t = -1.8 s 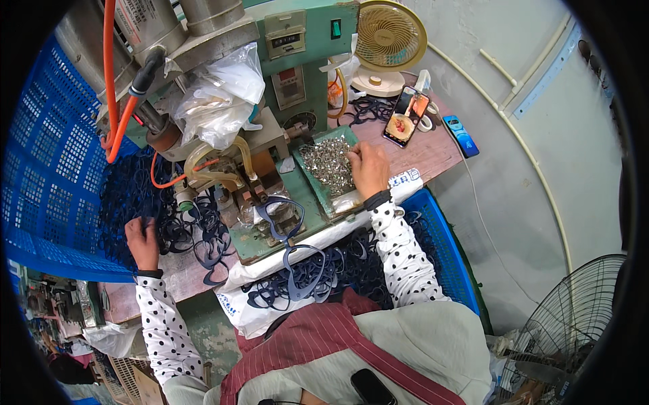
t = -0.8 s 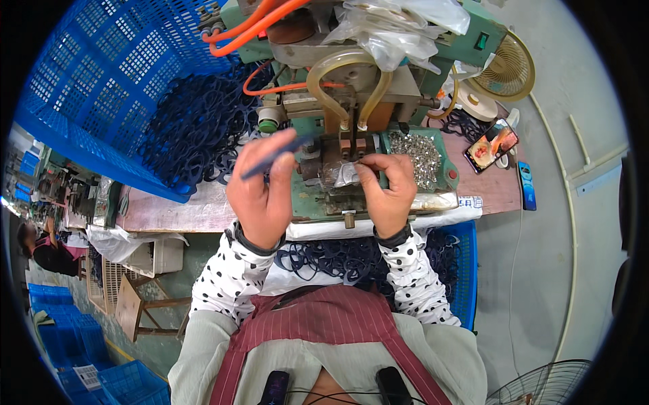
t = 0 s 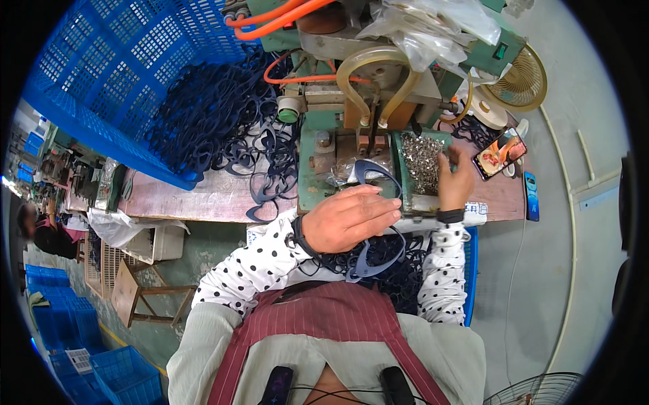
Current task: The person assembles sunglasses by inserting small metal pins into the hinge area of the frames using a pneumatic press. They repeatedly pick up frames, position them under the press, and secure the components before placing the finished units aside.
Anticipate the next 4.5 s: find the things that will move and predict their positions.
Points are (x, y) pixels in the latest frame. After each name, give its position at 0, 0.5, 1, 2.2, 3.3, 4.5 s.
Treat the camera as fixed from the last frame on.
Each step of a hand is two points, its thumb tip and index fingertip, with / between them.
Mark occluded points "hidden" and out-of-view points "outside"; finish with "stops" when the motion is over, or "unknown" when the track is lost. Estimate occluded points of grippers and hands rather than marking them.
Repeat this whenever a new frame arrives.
navy heart-shaped sunglasses frame: hidden hidden (241, 151) (308, 193) (374, 219) (374, 219)
left hand: (376, 229)/(397, 214) (377, 230)/(396, 218) (249, 145)/(242, 146) (314, 189)/(318, 174) (307, 194)/(320, 187) (273, 219)/(274, 220)
right hand: (440, 157)/(449, 149) (436, 170)/(438, 173) (442, 169)/(442, 167) (366, 162)/(386, 139) (440, 170)/(441, 168) (380, 170)/(391, 150)

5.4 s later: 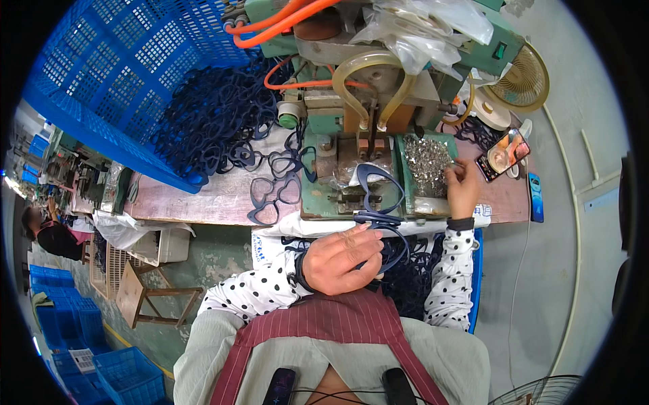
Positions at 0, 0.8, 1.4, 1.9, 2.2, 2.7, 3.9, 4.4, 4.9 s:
navy heart-shaped sunglasses frame: (377, 213) (373, 222) (373, 222) (373, 222) (367, 232) (289, 152) (384, 249) hidden hidden
navy heart-shaped sunglasses frame: (379, 219) (376, 220) (372, 218) (378, 217) (374, 239) (295, 140) (370, 219) stops
navy heart-shaped sunglasses frame: hidden hidden hidden hidden hidden (278, 143) (320, 214) (307, 221) (307, 233)
left hand: (371, 258)/(375, 257) (370, 234)/(361, 219) (368, 236)/(368, 228) (376, 232)/(378, 227) (359, 244)/(368, 235) (285, 137)/(298, 130) (368, 233)/(376, 216) (341, 242)/(341, 221) (331, 256)/(338, 240)
right hand: (449, 167)/(456, 158) (438, 172)/(438, 169) (430, 167)/(431, 162) (378, 176)/(388, 154) (366, 167)/(385, 140) (368, 163)/(389, 138) (441, 174)/(447, 167) (433, 169)/(433, 168) (433, 170)/(436, 166)

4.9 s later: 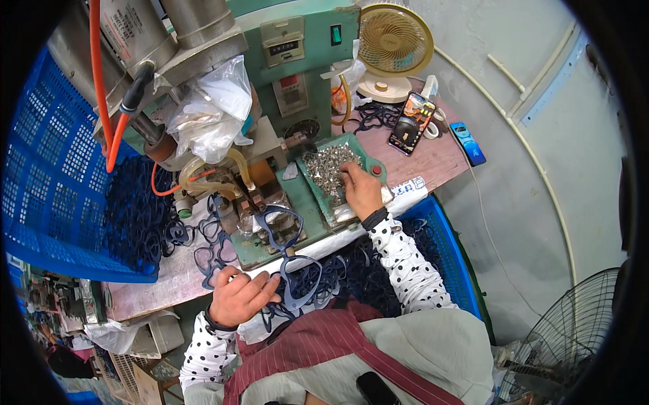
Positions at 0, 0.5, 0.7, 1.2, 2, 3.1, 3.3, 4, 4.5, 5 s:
navy heart-shaped sunglasses frame: (248, 283) (238, 273) (232, 269) (262, 291) (299, 251) (289, 254) (289, 254) hidden hidden hidden
navy heart-shaped sunglasses frame: hidden hidden hidden hidden (192, 254) (191, 229) (172, 237) (239, 263) (287, 253) (288, 252)
left hand: (278, 295)/(275, 279) (249, 276)/(257, 263) (244, 272)/(250, 260) (266, 296)/(274, 291) (308, 259)/(308, 243) (171, 243)/(168, 238) (170, 240)/(156, 232) (261, 261)/(254, 246) (305, 258)/(303, 239) (258, 285)/(243, 263)
right hand: (344, 174)/(345, 168) (299, 191)/(295, 183) (281, 208)/(277, 189) (266, 206)/(275, 178) (353, 183)/(359, 173) (339, 172)/(339, 169) (318, 177)/(314, 170) (267, 203)/(279, 173) (356, 179)/(360, 169) (351, 176)/(352, 171)

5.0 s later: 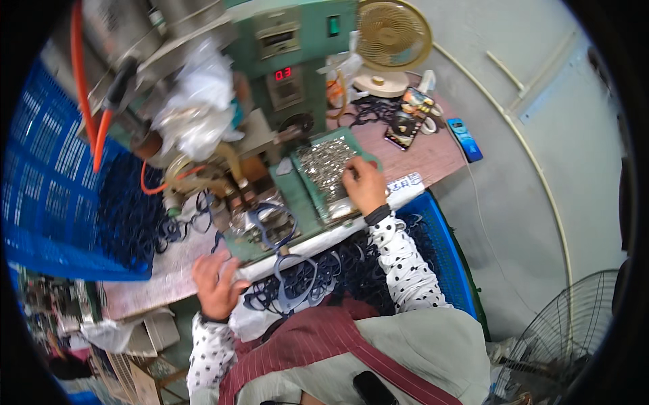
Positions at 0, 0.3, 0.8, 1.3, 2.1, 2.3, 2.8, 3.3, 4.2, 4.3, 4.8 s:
navy heart-shaped sunglasses frame: (215, 248) (215, 248) (182, 236) (161, 237) (290, 248) (290, 249) (301, 243) (290, 248) (290, 248) hidden hidden
navy heart-shaped sunglasses frame: hidden hidden hidden hidden hidden hidden hidden hidden (163, 222) (196, 245) (181, 208)
left hand: (251, 283)/(236, 261) (202, 295)/(199, 285) (180, 243)/(178, 231) (172, 243)/(166, 214) (309, 293)/(316, 267) (311, 293)/(319, 267) (293, 272)/(296, 258) (145, 205)/(131, 203) (169, 231)/(167, 222) (187, 243)/(180, 231) (172, 207)/(178, 191)
right hand: (346, 172)/(348, 168) (345, 170)/(346, 166) (318, 173)/(314, 167) (275, 204)/(280, 177) (349, 160)/(354, 144) (354, 165)/(358, 151) (350, 170)/(351, 165) (357, 161)/(358, 158) (308, 170)/(306, 167) (292, 184)/(287, 178) (264, 196)/(278, 175)

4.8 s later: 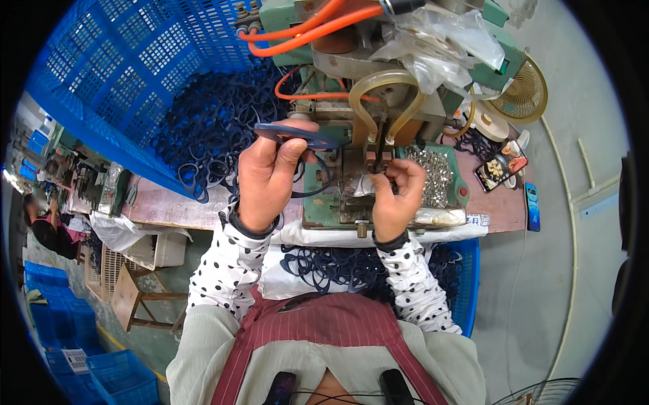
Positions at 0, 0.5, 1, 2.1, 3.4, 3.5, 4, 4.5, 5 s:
navy heart-shaped sunglasses frame: (296, 147) (371, 261) (380, 231) (330, 215) hidden hidden hidden hidden hidden
navy heart-shaped sunglasses frame: hidden hidden hidden hidden (305, 193) (299, 181) (298, 119) (360, 226) (379, 230)
left hand: (300, 141)/(308, 130) (364, 282)/(383, 283) (380, 241)/(397, 226) (365, 296)/(380, 294) (316, 177)/(316, 159) (313, 170)/(313, 151) (307, 136)/(308, 124) (355, 225)/(369, 217) (384, 242)/(396, 228)
right hand: (371, 174)/(392, 161) (427, 167)/(435, 163) (451, 176)/(456, 170) (406, 299)/(410, 302) (409, 177)/(411, 170) (403, 178)/(405, 171) (377, 181)/(384, 172) (372, 174)/(394, 153) (445, 195)/(452, 188)

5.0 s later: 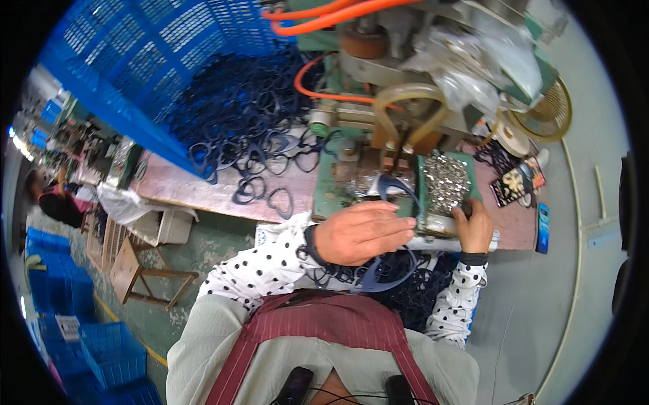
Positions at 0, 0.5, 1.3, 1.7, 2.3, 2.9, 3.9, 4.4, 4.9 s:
navy heart-shaped sunglasses frame: hidden hidden (270, 162) (284, 142) (337, 150) (391, 234) (391, 233) (391, 233) hidden
navy heart-shaped sunglasses frame: hidden hidden hidden hidden hidden hidden (302, 164) (342, 203) (384, 237)
left hand: (394, 245)/(409, 232) (303, 181)/(293, 165) (269, 158)/(270, 155) (290, 136)/(296, 145) (344, 172)/(349, 150) (392, 247)/(411, 233) (295, 187)/(305, 178) (327, 187)/(336, 183) (390, 244)/(408, 230)
right hand: (459, 206)/(467, 199) (458, 193)/(460, 190) (445, 185)/(447, 179) (403, 186)/(412, 166) (390, 177)/(412, 154) (459, 179)/(472, 169) (466, 190)/(468, 185) (441, 182)/(441, 174) (399, 182)/(417, 162)

